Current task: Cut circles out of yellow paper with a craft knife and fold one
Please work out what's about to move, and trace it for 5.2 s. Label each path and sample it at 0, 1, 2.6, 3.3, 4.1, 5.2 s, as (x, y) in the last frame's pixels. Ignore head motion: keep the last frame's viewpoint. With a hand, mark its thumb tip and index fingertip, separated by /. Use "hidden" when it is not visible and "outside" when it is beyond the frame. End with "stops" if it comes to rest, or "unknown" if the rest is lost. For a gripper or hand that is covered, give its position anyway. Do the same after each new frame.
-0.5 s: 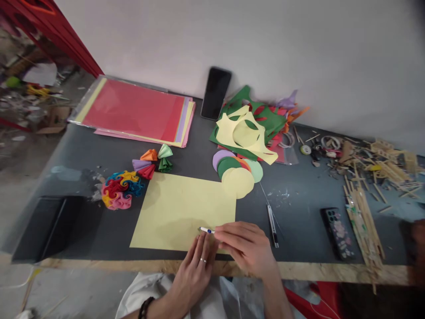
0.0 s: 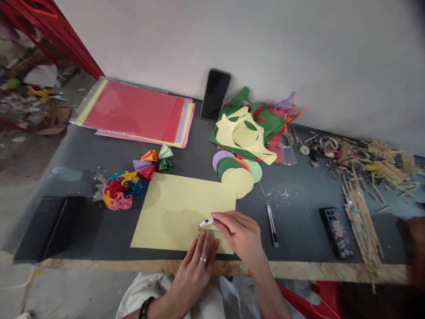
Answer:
yellow paper sheet: (184, 214) (184, 214) (184, 214) (184, 214) (184, 240) (184, 248)
blue and white drawing compass: (209, 222) (216, 249) (246, 241) (221, 233) (254, 219) (252, 224)
small clear ruler: (211, 232) (176, 227) (179, 220) hidden hidden hidden
left hand: (209, 263)/(216, 243) (168, 262)/(183, 237) (174, 236)/(182, 220) (207, 241)/(213, 237) (192, 238)/(200, 230) (199, 241)/(209, 223)
right hand: (216, 220)/(210, 217) (204, 258)/(211, 269) (248, 225)/(235, 238) (216, 236)/(214, 233) (251, 219)/(256, 212) (273, 227)/(278, 223)

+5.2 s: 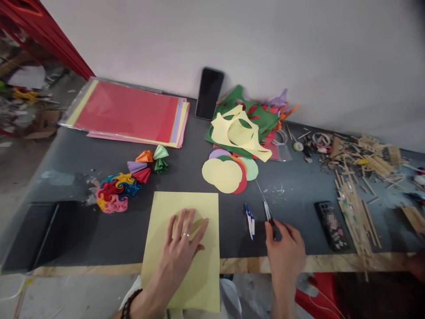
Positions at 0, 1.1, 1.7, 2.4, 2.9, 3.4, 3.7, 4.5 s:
silver and black craft knife: (269, 216) (197, 218) (193, 219) (208, 180) (207, 180) (207, 180) (208, 183) (219, 194)
left hand: (198, 240)/(208, 221) (192, 227)/(195, 224) (185, 227)/(191, 228) (199, 230)/(207, 213) (199, 229)/(206, 213) (199, 230)/(207, 213) (200, 230)/(208, 212) (196, 219)/(204, 201)
right hand: (270, 222)/(276, 219) (203, 230)/(196, 234) (186, 242)/(190, 228) (206, 197)/(205, 198) (206, 197)/(204, 199) (206, 197)/(204, 199) (207, 197)/(204, 200) (214, 203)/(209, 203)

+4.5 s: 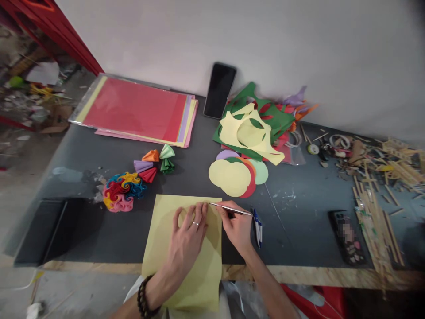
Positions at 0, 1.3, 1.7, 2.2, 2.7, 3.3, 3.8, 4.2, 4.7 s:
silver and black craft knife: (231, 209) (236, 225) (239, 232) (236, 243) (231, 255) (224, 264) (229, 257) (233, 251) (231, 234)
left hand: (201, 223)/(210, 205) (202, 224)/(214, 208) (201, 225)/(215, 210) (196, 229)/(219, 213) (198, 229)/(219, 212) (200, 228)/(219, 213) (195, 228)/(217, 212) (196, 238)/(210, 221) (202, 243)/(208, 224)
right hand: (220, 207)/(215, 206) (225, 217)/(222, 216) (226, 221)/(224, 220) (226, 228)/(224, 232) (225, 234)/(224, 244) (222, 240)/(221, 254) unknown

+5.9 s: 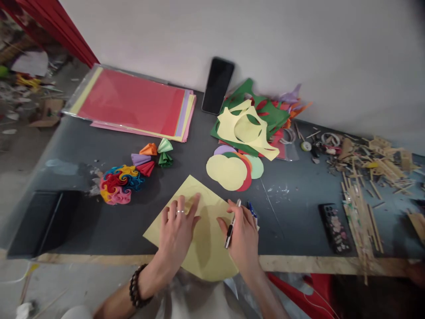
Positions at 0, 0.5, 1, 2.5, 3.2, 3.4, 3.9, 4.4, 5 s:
yellow paper sheet: (196, 230) (199, 241) (216, 230) (212, 230) stops
silver and black craft knife: (232, 224) (227, 228) (224, 210) (221, 212) (222, 214) (222, 216) (223, 221) stops
left hand: (195, 214)/(199, 196) (190, 226)/(195, 204) (192, 224)/(196, 204) (189, 220)/(198, 202) (189, 220)/(199, 203) (190, 221)/(200, 204) (190, 221)/(202, 204) (188, 221)/(201, 207) (186, 222)/(201, 208)
right hand: (223, 217)/(226, 210) (223, 220)/(219, 219) (221, 208)/(217, 203) (206, 204)/(200, 201) (207, 206)/(202, 202) (208, 206)/(203, 203) stops

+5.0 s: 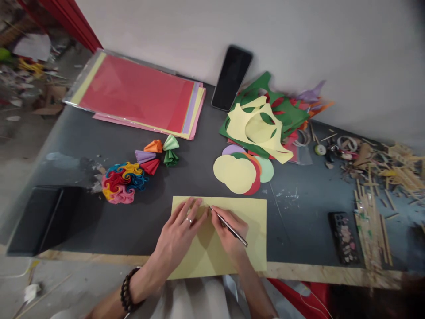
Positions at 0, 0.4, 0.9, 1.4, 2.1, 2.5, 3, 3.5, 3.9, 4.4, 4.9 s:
yellow paper sheet: (218, 236) (218, 236) (218, 236) (218, 236) (218, 236) (215, 241) (215, 243) (222, 246) (229, 220) (215, 208) (216, 205)
silver and black craft knife: (230, 228) (229, 231) (230, 236) (226, 244) (221, 254) (235, 229) (231, 235) (222, 236) (221, 219) (249, 217) (228, 222)
left hand: (190, 224)/(207, 211) (191, 223)/(206, 211) (192, 223)/(208, 208) (191, 225)/(209, 211) (190, 224)/(209, 210) (187, 231)/(206, 216) (192, 238)/(204, 220) stops
right hand: (216, 214)/(210, 207) (216, 215)/(211, 211) (216, 219)/(211, 215) (216, 226)/(209, 220) (217, 230)/(211, 233) (228, 218)/(230, 204) (224, 217)/(225, 209) (226, 223)/(219, 219) (220, 210)/(209, 209) (220, 209)/(217, 203) (209, 217)/(209, 213)

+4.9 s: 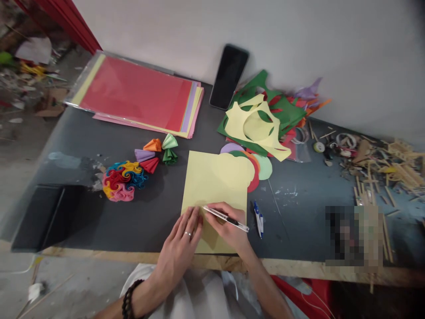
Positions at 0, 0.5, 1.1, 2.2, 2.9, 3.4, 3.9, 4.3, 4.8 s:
silver and black craft knife: (226, 219) (231, 216) (228, 216) (231, 223) (233, 230) (232, 227) (231, 230) (233, 233) (233, 238)
left hand: (191, 236)/(201, 219) (191, 233)/(203, 214) (191, 231)/(202, 212) (194, 229)/(205, 214) (195, 231)/(206, 214) (194, 230)/(206, 214) (195, 231)/(208, 214) stops
right hand: (207, 214)/(207, 210) (212, 213)/(211, 211) (212, 212)/(208, 210) (215, 217)/(212, 215) (218, 221)/(215, 220) (216, 219)/(212, 218) (216, 220)/(213, 220) (218, 223)/(215, 223) (219, 226)/(216, 229)

